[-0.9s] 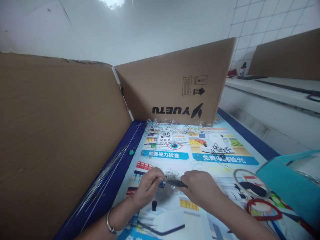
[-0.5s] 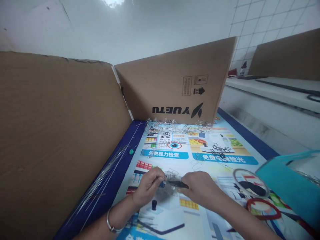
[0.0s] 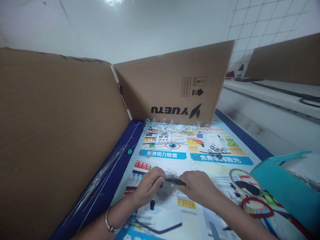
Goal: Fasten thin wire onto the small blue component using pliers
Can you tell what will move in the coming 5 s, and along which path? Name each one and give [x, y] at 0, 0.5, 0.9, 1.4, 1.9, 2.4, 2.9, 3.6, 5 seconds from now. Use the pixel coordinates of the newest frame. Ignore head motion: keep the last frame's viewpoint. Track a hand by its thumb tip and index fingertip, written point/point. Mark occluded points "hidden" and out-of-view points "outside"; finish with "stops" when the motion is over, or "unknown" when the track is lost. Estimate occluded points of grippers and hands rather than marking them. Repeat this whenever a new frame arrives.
black pliers: [177, 182] [183, 171] [178, 172] [172, 168] [177, 166] [175, 169] [178, 169] [178, 172] [177, 169]
thin silver wire piece: [169, 180] [165, 173] [161, 172] [159, 171] [161, 170] [162, 173] [164, 176] [164, 178] [166, 179]
left hand: [163, 178]/[165, 182] [151, 164]/[153, 169] [149, 159]/[151, 166] [146, 159]/[148, 166] [143, 159]/[148, 164] [143, 157]/[147, 163] [145, 159]/[148, 164] [147, 161]/[151, 166] [148, 161]/[151, 166]
right hand: [177, 185]/[185, 187] [182, 173]/[185, 176] [176, 175]/[176, 173] [172, 171]/[174, 173] [174, 171]/[175, 173] [170, 172]/[176, 177] [178, 171]/[180, 174] [176, 177]/[181, 182] [174, 173]/[178, 178]

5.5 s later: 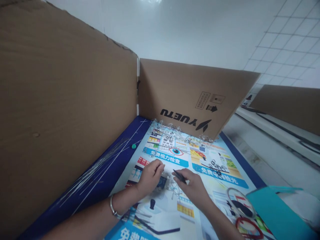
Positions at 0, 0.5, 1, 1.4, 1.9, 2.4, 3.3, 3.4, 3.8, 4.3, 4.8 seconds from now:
black pliers: [180, 177] [172, 191] [171, 196] [169, 196] [168, 197] [166, 198] [180, 183] [179, 183] [191, 175] [176, 184] [175, 185]
thin silver wire piece: [170, 184] [166, 183] [166, 186] [165, 187] [164, 188] [163, 188] [171, 191] [171, 192] [175, 186] [169, 187] [169, 188]
left hand: [163, 165]/[162, 173] [165, 166]/[163, 175] [165, 168]/[165, 176] [166, 168]/[165, 177] [165, 168]/[165, 176] [165, 168]/[165, 177] [173, 178]/[177, 179] [173, 178]/[175, 181] [169, 172]/[168, 177] [168, 172]/[167, 176] [171, 173]/[170, 178]
right hand: [175, 177]/[172, 174] [179, 185]/[172, 179] [176, 186]/[170, 183] [175, 188]/[169, 183] [174, 189]/[168, 184] [173, 189]/[167, 186] [182, 179]/[174, 175] [182, 180]/[174, 177] [186, 175]/[182, 166] [176, 188]/[183, 188] [176, 188]/[183, 188]

